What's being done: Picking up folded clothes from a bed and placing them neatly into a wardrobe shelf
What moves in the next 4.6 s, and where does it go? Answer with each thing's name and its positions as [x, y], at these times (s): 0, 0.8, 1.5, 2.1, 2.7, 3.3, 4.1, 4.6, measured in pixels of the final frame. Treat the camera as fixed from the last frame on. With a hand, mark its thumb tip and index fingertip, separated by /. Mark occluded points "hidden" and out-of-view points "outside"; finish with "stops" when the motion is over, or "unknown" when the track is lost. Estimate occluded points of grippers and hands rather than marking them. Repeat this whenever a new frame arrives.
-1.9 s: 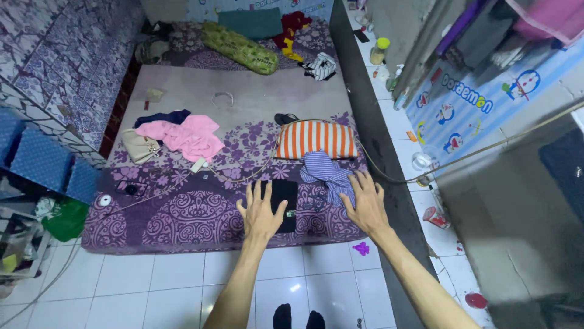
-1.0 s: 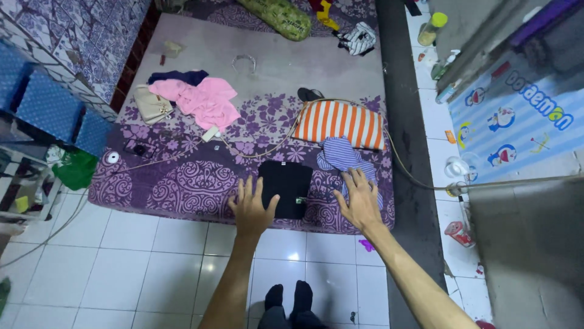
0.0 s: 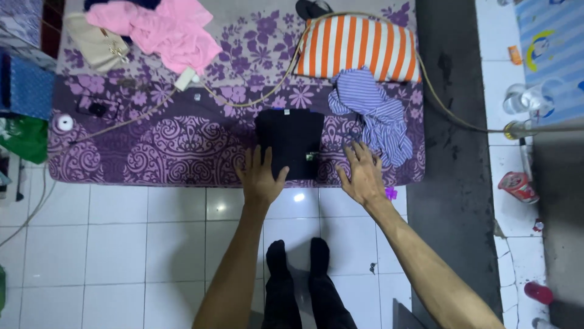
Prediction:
folded black T-shirt with green logo: [289, 144] [289, 144] [289, 144] [288, 147] [291, 146] [293, 149] [309, 140] [322, 158]
left hand: [287, 168]/[269, 149] [283, 157]/[265, 140] [282, 151]/[265, 142] [267, 151]/[261, 151] [278, 143]/[264, 144] [275, 151]/[266, 132] [289, 136]/[273, 115] [298, 146]/[278, 117]
right hand: [337, 167]/[345, 148] [326, 155]/[333, 143] [309, 154]/[322, 141] [299, 155]/[319, 146] [304, 150]/[312, 156] [314, 150]/[316, 159] [335, 143]/[340, 140] [356, 161]/[360, 152]

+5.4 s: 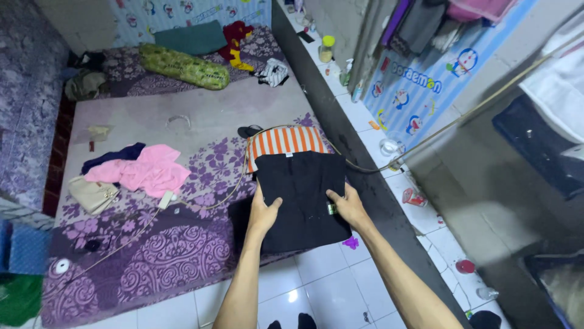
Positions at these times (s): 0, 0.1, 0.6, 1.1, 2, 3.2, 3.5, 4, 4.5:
folded black T-shirt with green logo: [303, 201] [307, 199] [332, 193] [350, 194] [410, 265] outside outside outside outside
left hand: [282, 195]/[261, 172] [287, 192]/[266, 170] [312, 183]/[294, 158] [331, 173]/[325, 153] [396, 231]/[401, 204] outside outside outside outside
right hand: [324, 190]/[324, 188] [331, 186]/[332, 184] [357, 186]/[358, 183] [381, 195]/[380, 193] [462, 290]/[455, 284] outside outside outside outside

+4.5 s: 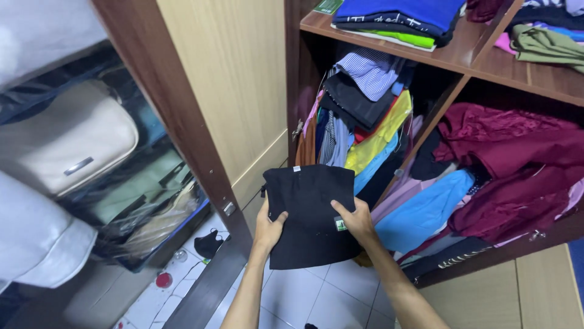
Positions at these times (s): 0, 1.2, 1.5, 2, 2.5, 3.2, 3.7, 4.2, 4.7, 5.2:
folded black T-shirt with green logo: [311, 216] [335, 189] [341, 173] [351, 137] [363, 77] outside outside outside outside outside
left hand: [287, 211]/[273, 188] [314, 182]/[307, 150] [321, 167]/[315, 135] [325, 137]/[314, 102] [332, 80]/[320, 36] [359, 5]/outside outside outside outside outside
right hand: [329, 200]/[334, 206] [364, 182]/[367, 192] [374, 164]/[376, 181] [387, 135]/[388, 151] [407, 76]/[406, 93] outside outside outside outside outside

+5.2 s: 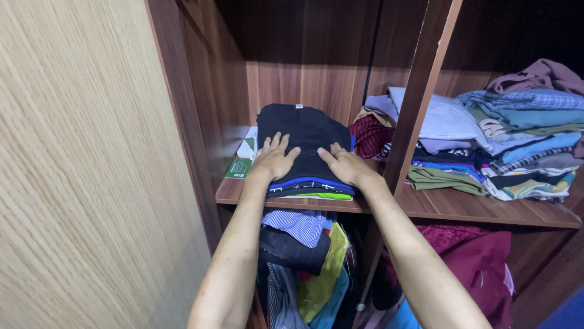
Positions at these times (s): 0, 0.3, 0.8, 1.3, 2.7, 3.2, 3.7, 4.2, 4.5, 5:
left hand: [299, 146]/[287, 137] [294, 150]/[283, 137] [300, 150]/[286, 132] [298, 143]/[282, 130] [289, 159]/[278, 151] [286, 179]/[276, 167] [289, 202]/[274, 180] [282, 235]/[262, 209] [274, 263]/[250, 237] [280, 311]/[245, 282]
right hand: [319, 148]/[330, 147] [317, 149]/[330, 153] [308, 141]/[321, 131] [310, 136]/[325, 132] [336, 166]/[347, 161] [341, 187]/[353, 170] [340, 208]/[352, 180] [324, 231]/[325, 206] [314, 251]/[313, 227] [306, 285]/[302, 259]

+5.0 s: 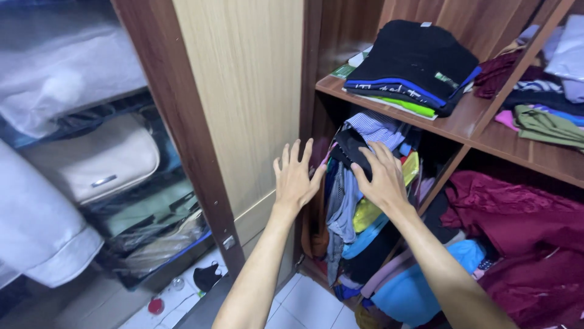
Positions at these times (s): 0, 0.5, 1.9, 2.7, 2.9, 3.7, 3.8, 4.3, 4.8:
left hand: [325, 166]/[311, 140] [307, 200]/[289, 175] outside outside outside outside outside outside outside
right hand: [353, 166]/[359, 149] [341, 192]/[346, 176] [313, 327]/[314, 298] outside outside outside outside outside outside

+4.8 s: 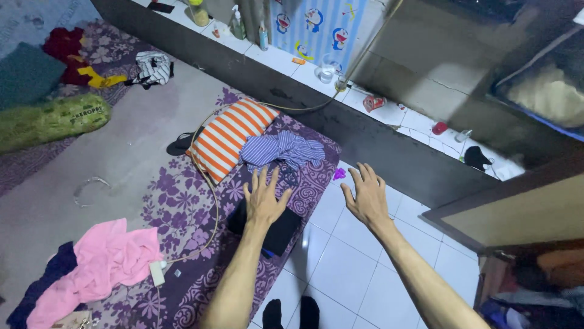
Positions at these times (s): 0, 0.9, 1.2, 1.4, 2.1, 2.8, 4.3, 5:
left hand: [289, 191]/[277, 169] [273, 198]/[264, 183] [267, 208]/[259, 193] [265, 212]/[258, 198] [261, 225]/[253, 208] [256, 232]/[252, 211] [258, 230]/[246, 246] [253, 230]/[240, 220]
right hand: [343, 184]/[349, 170] [315, 199]/[320, 188] [305, 205]/[310, 195] [301, 209]/[306, 199] [288, 219]/[295, 208] [278, 232]/[289, 213] [283, 225]/[281, 218] [264, 215]/[277, 217]

